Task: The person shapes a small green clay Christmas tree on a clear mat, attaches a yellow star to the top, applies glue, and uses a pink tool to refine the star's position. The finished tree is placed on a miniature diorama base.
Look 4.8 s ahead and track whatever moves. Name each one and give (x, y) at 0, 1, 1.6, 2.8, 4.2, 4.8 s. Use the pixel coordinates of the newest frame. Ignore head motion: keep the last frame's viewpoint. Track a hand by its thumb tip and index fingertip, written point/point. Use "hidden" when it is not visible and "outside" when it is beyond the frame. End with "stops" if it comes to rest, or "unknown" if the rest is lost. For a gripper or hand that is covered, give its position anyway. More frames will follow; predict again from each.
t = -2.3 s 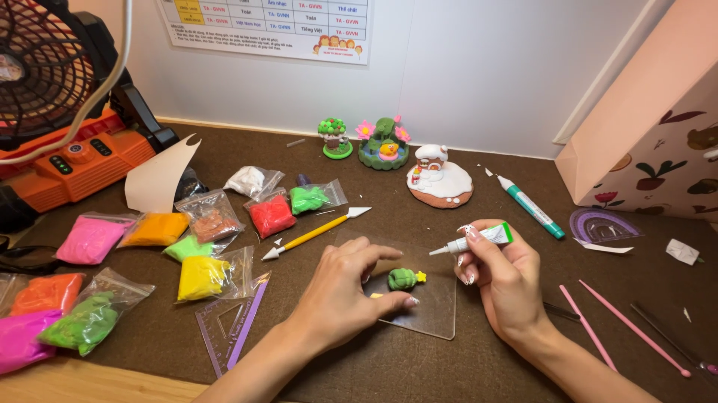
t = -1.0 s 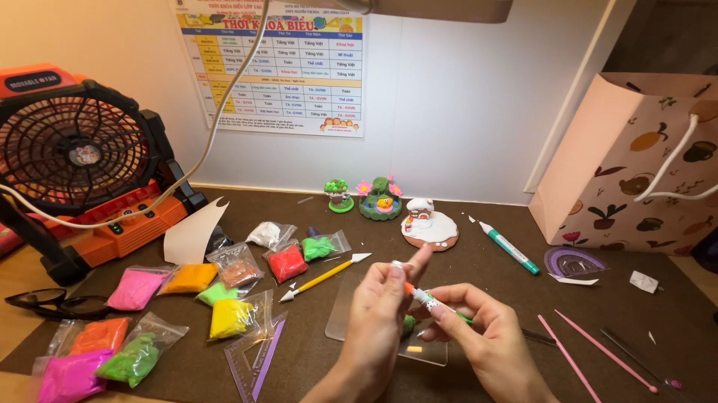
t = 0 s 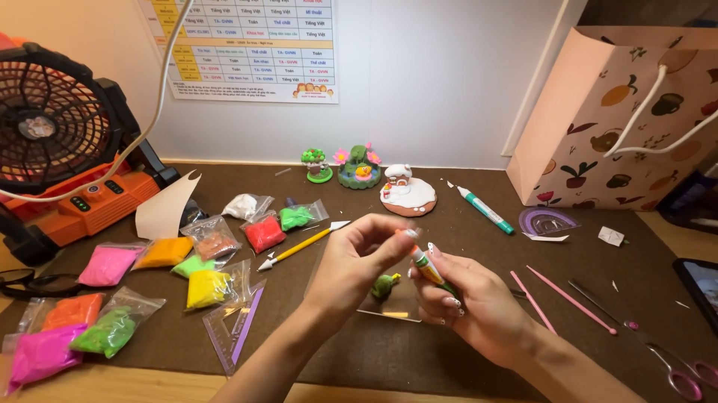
green clay Christmas tree with yellow star: (384, 284) (395, 265) (395, 279) (432, 306) (434, 313) (434, 314)
small glue tube: (432, 273) (507, 250) (501, 243) (506, 303) (510, 318) (508, 318)
orange glue cap: (409, 245) (482, 220) (482, 210) (445, 314) (453, 328) (460, 328)
left hand: (412, 241)/(410, 238) (391, 271)/(398, 256) (376, 272)/(418, 268) (410, 293)/(448, 289) (411, 297)/(455, 299) (411, 298)/(455, 300)
right hand: (429, 249)/(416, 281) (499, 229)/(480, 258) (495, 229)/(487, 255) (455, 265)/(445, 252) (470, 272)/(453, 254) (471, 274)/(457, 255)

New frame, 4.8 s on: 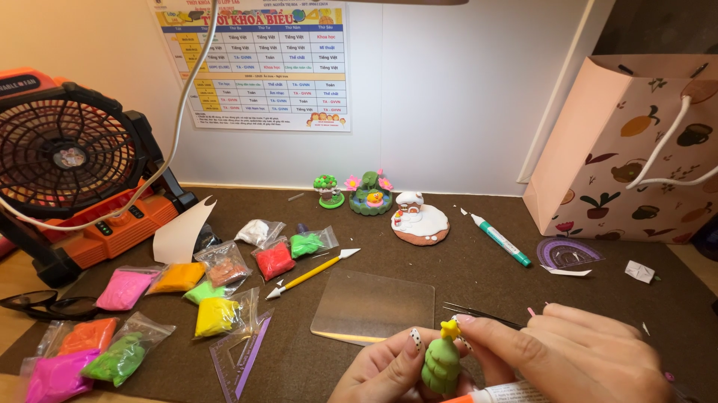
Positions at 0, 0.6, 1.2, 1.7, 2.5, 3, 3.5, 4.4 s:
green clay Christmas tree with yellow star: (441, 362) (444, 363) (444, 365) (434, 346) (433, 343) (400, 294) (394, 273) (398, 287)
small glue tube: (510, 395) (513, 396) (516, 399) (577, 316) (545, 316) (504, 273) (488, 269) (488, 269)
orange glue cap: (459, 400) (467, 401) outside (588, 283) (533, 290) (479, 260) (462, 270) (462, 270)
pink sculpting tool: hidden hidden hidden hidden hidden (567, 366) (567, 366) (472, 276)
left hand: (416, 344)/(464, 346) (419, 344)/(466, 348) (419, 348)/(468, 350) (408, 329)/(446, 340) (411, 338)/(437, 321) (399, 300)/(407, 288) (395, 277)/(406, 264) (399, 282)/(408, 275)
right hand: (479, 324)/(463, 303) (484, 327)/(467, 311) (487, 329)/(471, 307) (518, 298)/(480, 317) (488, 309)/(483, 318) (492, 279)/(497, 279) (539, 335)/(579, 351) (468, 284)/(451, 274)

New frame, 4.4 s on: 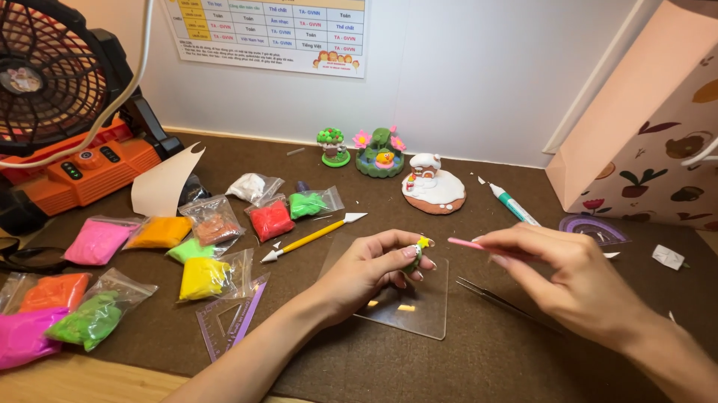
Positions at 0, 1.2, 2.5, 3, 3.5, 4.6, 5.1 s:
green clay Christmas tree with yellow star: (413, 259) (415, 257) (413, 264) (416, 263) (417, 262) (408, 271) (400, 267)
pink sculpting tool: (501, 252) (481, 250) (463, 226) (494, 231) (477, 220) (444, 247) (462, 245)
left hand: (415, 254)/(424, 247) (418, 256)/(428, 252) (428, 267)/(433, 265) (428, 270)/(423, 249) (431, 272)/(423, 251) (418, 277)/(426, 266) (407, 275)/(420, 254)
right hand: (498, 262)/(479, 249) (477, 254)/(461, 247) (459, 225)/(465, 230) (478, 241)/(476, 245) (469, 231)/(469, 229) (446, 241)/(454, 248) (459, 247)/(473, 249)

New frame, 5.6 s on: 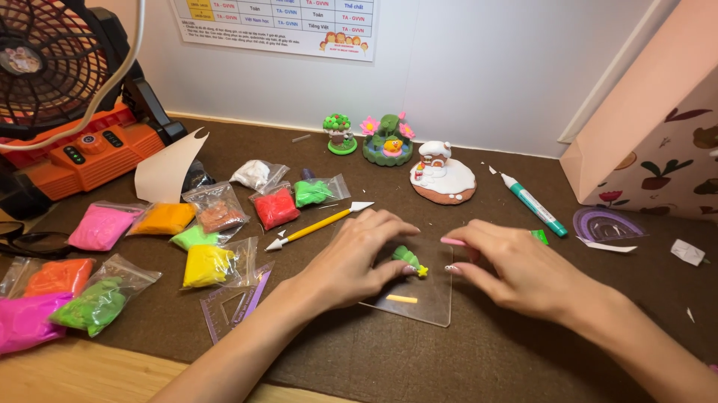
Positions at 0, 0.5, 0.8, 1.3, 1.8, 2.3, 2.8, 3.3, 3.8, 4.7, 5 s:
green clay Christmas tree with yellow star: (407, 259) (414, 259) (419, 265) (423, 271) (428, 274) (432, 278) (436, 278) (439, 281) (439, 278) (403, 227) (405, 234)
pink sculpting tool: (471, 246) (466, 259) (458, 259) (455, 266) (454, 267) (454, 270) (455, 271) (456, 272) (458, 270) (469, 231) (458, 226)
left hand: (409, 270)/(416, 236) (418, 262)/(430, 257) (420, 264)/(433, 263) (426, 273)/(435, 269) (430, 277)/(436, 274) (434, 280)/(440, 276) (437, 283)/(441, 276) (439, 285)/(444, 277) (438, 281)/(446, 275) (427, 241)/(416, 196) (437, 251)/(424, 201)
right hand: (457, 263)/(446, 246) (468, 265)/(458, 260) (465, 257)/(457, 258) (463, 262)/(456, 266) (468, 263)/(458, 266) (471, 261)/(462, 270) (474, 259)/(465, 272) (477, 258)/(466, 271) (487, 257)/(468, 268) (459, 232)/(456, 234) (455, 235)/(449, 227)

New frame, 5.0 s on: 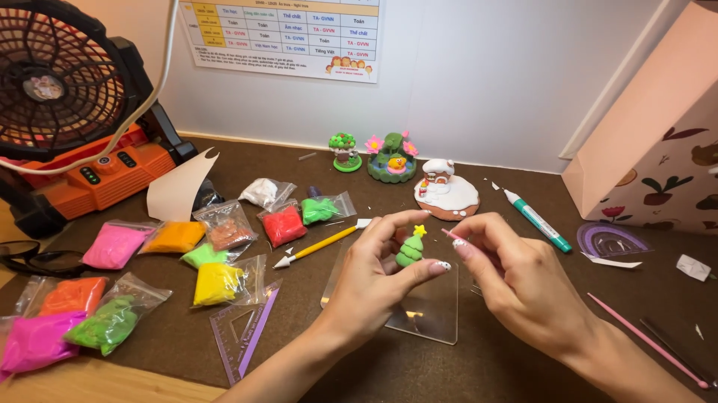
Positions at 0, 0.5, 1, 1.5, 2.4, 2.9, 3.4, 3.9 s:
green clay Christmas tree with yellow star: (411, 250) (418, 262) (430, 262) (424, 260) (429, 274) stops
pink sculpting tool: (462, 242) (473, 291) (480, 257) (493, 246) (448, 251) (447, 252) (452, 254) (452, 256)
left hand: (443, 266)/(429, 217) (440, 281)/(423, 220) (439, 297)/(439, 224) (440, 289)/(436, 229) (453, 303)/(436, 257) (455, 304)/(437, 258) (451, 307)/(441, 240) (453, 309)/(440, 237)
right hand: (460, 250)/(454, 242) (426, 269)/(418, 265) (426, 281)/(433, 270) (447, 253)/(452, 241) (474, 254)/(454, 252) (474, 255)/(453, 252) (480, 253)/(459, 251) (480, 267)/(444, 247)

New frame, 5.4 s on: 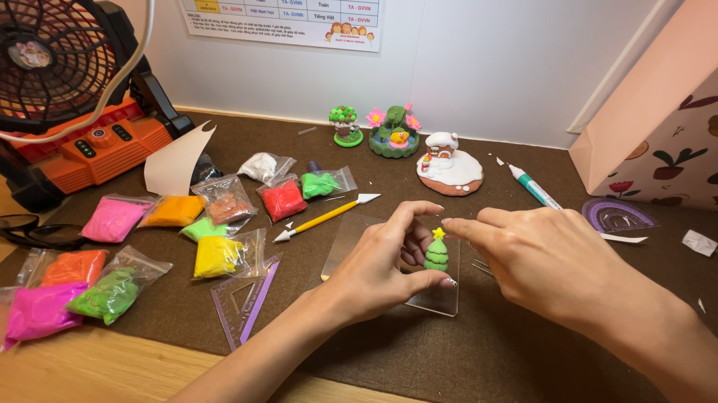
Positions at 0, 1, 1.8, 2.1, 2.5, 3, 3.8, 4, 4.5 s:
green clay Christmas tree with yellow star: (436, 254) (439, 256) (437, 254) (427, 242) (434, 239) (437, 251) (428, 240) stops
left hand: (453, 286)/(443, 217) (454, 289)/(445, 219) (450, 286)/(437, 221) (440, 272)/(425, 235) (436, 256)/(443, 225) (429, 254)/(445, 233) (421, 244)/(436, 221) (421, 245)/(437, 222) (423, 250)/(438, 225)
right hand: (489, 248)/(446, 225) (494, 252)/(449, 230) (499, 244)/(456, 225) (518, 221)/(491, 206) (515, 221)/(486, 218) (482, 255)/(469, 250) (477, 258)/(447, 250) (477, 260)/(449, 254) (480, 263)/(454, 259)

